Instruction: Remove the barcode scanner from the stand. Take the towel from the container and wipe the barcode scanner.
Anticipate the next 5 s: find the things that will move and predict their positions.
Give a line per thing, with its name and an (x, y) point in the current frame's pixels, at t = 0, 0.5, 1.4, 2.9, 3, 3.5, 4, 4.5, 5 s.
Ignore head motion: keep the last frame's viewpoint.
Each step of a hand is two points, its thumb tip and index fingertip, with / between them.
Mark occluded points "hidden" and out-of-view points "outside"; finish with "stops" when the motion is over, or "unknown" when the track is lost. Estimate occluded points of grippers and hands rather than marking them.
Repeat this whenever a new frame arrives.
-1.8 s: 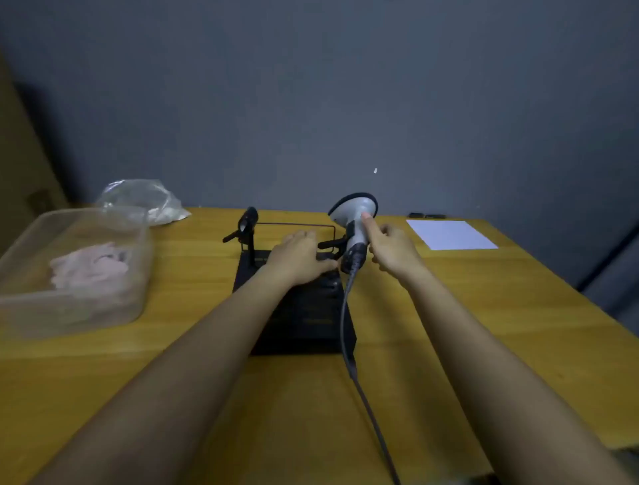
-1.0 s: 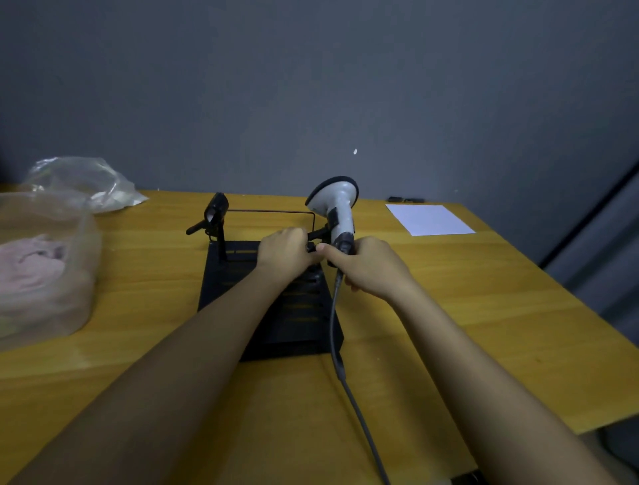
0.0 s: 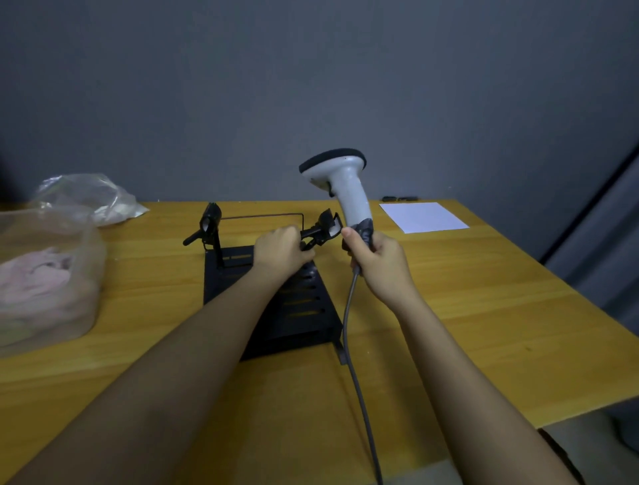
gray and black corded barcode scanner: (348, 190) (332, 189) (229, 251) (79, 183) (86, 186) (105, 191) (115, 128) (260, 291) (265, 324)
pink towel: (35, 278) (35, 278) (35, 278) (67, 273) (77, 270) (79, 273) (16, 131) (202, 345) (221, 342)
left hand: (311, 246)/(295, 242) (303, 209)/(299, 219) (215, 284)/(210, 248) (40, 257)/(39, 261) (55, 254)/(53, 258) (46, 252)/(49, 249) outside (163, 304)/(177, 292) (175, 294)/(186, 293)
right hand: (344, 228)/(355, 257) (344, 240)/(345, 265) (249, 320)/(266, 348) (103, 224)/(147, 247) (111, 225)/(152, 246) (125, 225)/(160, 247) (141, 182)/(194, 218) (284, 337)/(333, 357) (273, 360)/(319, 371)

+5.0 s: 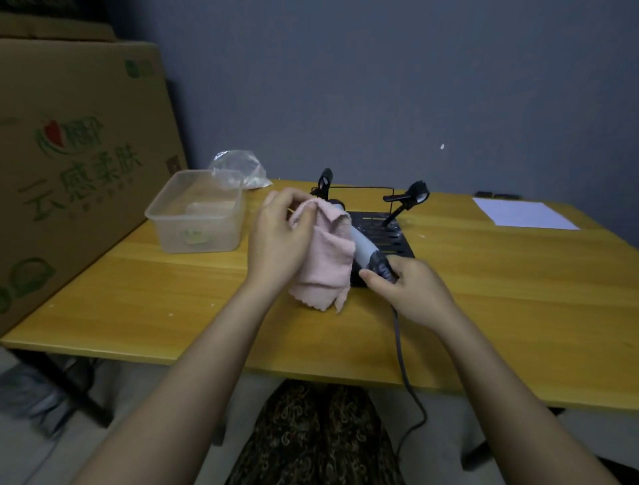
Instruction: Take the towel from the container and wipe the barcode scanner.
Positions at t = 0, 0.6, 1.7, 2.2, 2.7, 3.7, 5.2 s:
gray and black corded barcode scanner: (359, 243) (359, 248) (328, 224) (339, 211) (335, 223) (333, 249) (315, 236)
pink towel: (326, 255) (330, 243) (357, 263) (358, 259) (366, 265) (330, 322) (349, 265)
left hand: (308, 203)/(314, 204) (329, 197)/(331, 199) (352, 263)/(365, 222) (352, 250)/(373, 212) (361, 272)/(379, 227) (348, 251)/(341, 267) (314, 249)/(332, 256)
right hand: (361, 269)/(395, 284) (358, 270)/(389, 284) (365, 262)/(386, 285) (373, 255)/(379, 281) (376, 270)/(401, 289) (335, 313)/(375, 310) (356, 254)/(346, 238)

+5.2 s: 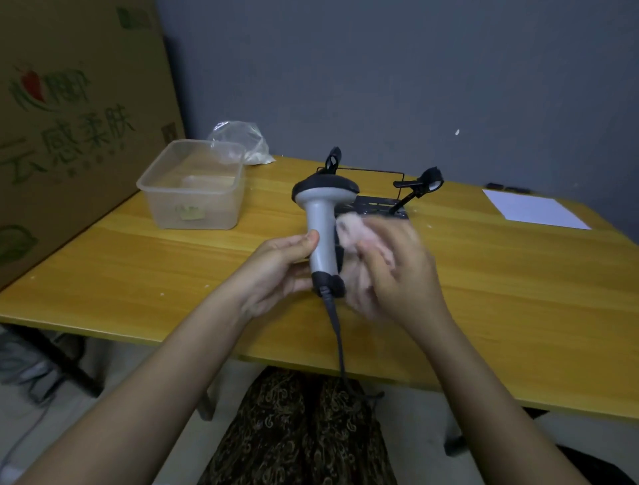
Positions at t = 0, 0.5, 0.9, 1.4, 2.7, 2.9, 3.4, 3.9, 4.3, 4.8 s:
gray and black corded barcode scanner: (321, 220) (315, 215) (322, 217) (323, 210) (324, 198) (323, 207) (329, 204) (342, 197) (341, 201) (331, 197)
pink towel: (359, 255) (360, 282) (356, 269) (359, 269) (358, 270) (376, 301) (378, 302) (359, 295) (368, 304) (375, 255)
left hand: (319, 235)/(338, 243) (316, 233)/(332, 239) (328, 231)/(341, 239) (333, 222)/(342, 232) (331, 213)/(342, 222) (330, 218)/(339, 224) (334, 213)/(346, 219) (362, 205)/(365, 217) (354, 215)/(361, 224) (348, 209)/(349, 215)
right hand: (364, 242)/(355, 224) (364, 253)/(345, 243) (356, 253)/(338, 246) (350, 266)/(349, 270) (349, 263)/(343, 255) (373, 269)/(371, 268) (376, 264)/(375, 267) (353, 260)/(367, 246) (383, 249)/(380, 247) (371, 291)/(356, 279)

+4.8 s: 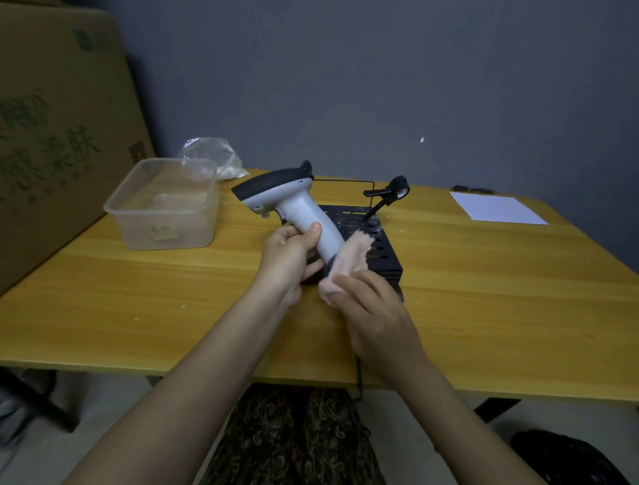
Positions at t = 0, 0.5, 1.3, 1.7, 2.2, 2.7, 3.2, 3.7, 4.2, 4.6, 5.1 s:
gray and black corded barcode scanner: (302, 211) (312, 204) (311, 204) (308, 208) (308, 209) (313, 206) (311, 205) (304, 208) (313, 208) (303, 202) (303, 204)
pink towel: (347, 265) (346, 250) (346, 265) (350, 254) (351, 251) (351, 266) (329, 239) (333, 288) (329, 270) (319, 266) (332, 291)
left hand: (319, 222)/(321, 228) (331, 221)/(330, 227) (334, 222)/(328, 227) (329, 223)/(325, 230) (329, 223)/(325, 231) (324, 222)/(335, 230) (318, 234)/(338, 232) (305, 227)/(322, 229) (316, 227)/(326, 228) (303, 214)/(310, 225) (304, 218)/(309, 222)
right hand: (347, 300)/(331, 289) (328, 271)/(326, 263) (334, 262)/(342, 247) (349, 248)/(346, 234) (335, 252)/(344, 236) (334, 257)/(358, 238) (326, 243)/(322, 213) (331, 257)/(323, 232) (328, 226)/(326, 216) (309, 258)/(321, 224) (326, 259)/(321, 261)

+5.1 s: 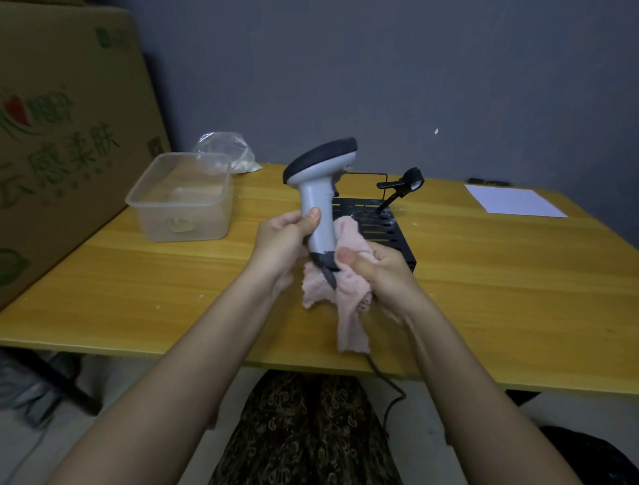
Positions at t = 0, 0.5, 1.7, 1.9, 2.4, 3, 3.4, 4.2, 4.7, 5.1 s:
gray and black corded barcode scanner: (318, 195) (315, 191) (325, 213) (321, 213) (330, 214) (330, 214) (331, 216) (328, 209) (324, 210) (316, 204)
pink towel: (346, 281) (338, 251) (368, 155) (373, 153) (379, 198) (394, 226) (368, 206) (387, 233) (375, 176) (412, 215)
left hand: (319, 209)/(323, 214) (317, 211)/(327, 215) (317, 210)/(344, 222) (314, 214)/(339, 222) (317, 210)/(339, 218) (319, 205)/(339, 210) (323, 209)/(341, 213) (318, 202)/(331, 205) (313, 204)/(327, 209) (305, 198)/(322, 206)
right hand: (340, 249)/(336, 252) (330, 241)/(335, 243) (360, 168)/(362, 135) (338, 190)/(327, 159) (363, 180)/(372, 162) (396, 182)/(401, 187) (364, 177)/(359, 165) (385, 183)/(389, 177) (388, 179)/(384, 178) (404, 170)/(402, 169)

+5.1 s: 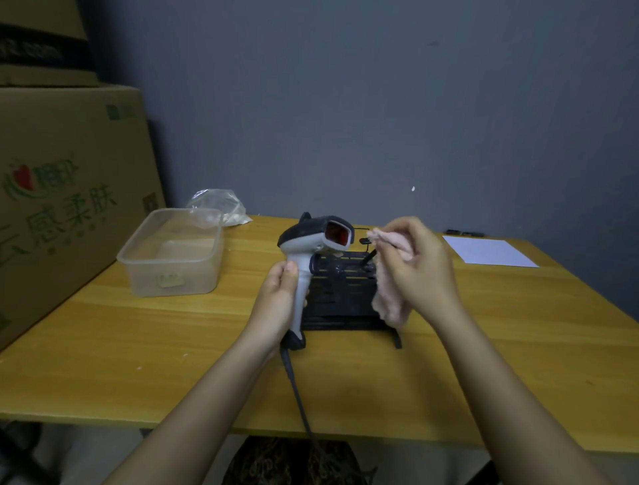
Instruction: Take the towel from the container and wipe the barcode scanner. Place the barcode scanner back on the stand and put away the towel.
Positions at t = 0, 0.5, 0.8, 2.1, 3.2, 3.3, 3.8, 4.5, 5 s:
gray and black corded barcode scanner: (302, 264) (300, 266) (303, 265) (299, 270) (308, 273) (305, 271) (292, 252) (377, 227) (425, 185)
pink towel: (389, 276) (365, 283) (344, 285) (366, 270) (349, 263) (365, 270) (376, 279) (451, 327) (440, 268)
left hand: (291, 258)/(307, 265) (291, 261)/(306, 275) (294, 260)/(309, 271) (291, 266)/(304, 272) (299, 266)/(309, 275) (299, 267)/(309, 278) (283, 249)/(298, 257) (385, 237)/(365, 229) (377, 238)/(374, 220)
right hand: (381, 235)/(379, 235) (362, 251)/(354, 244) (354, 256)/(345, 234) (371, 234)/(378, 236) (358, 244)/(362, 241) (360, 247)/(364, 244) (380, 267)/(365, 257) (365, 277)/(391, 274) (426, 215)/(431, 236)

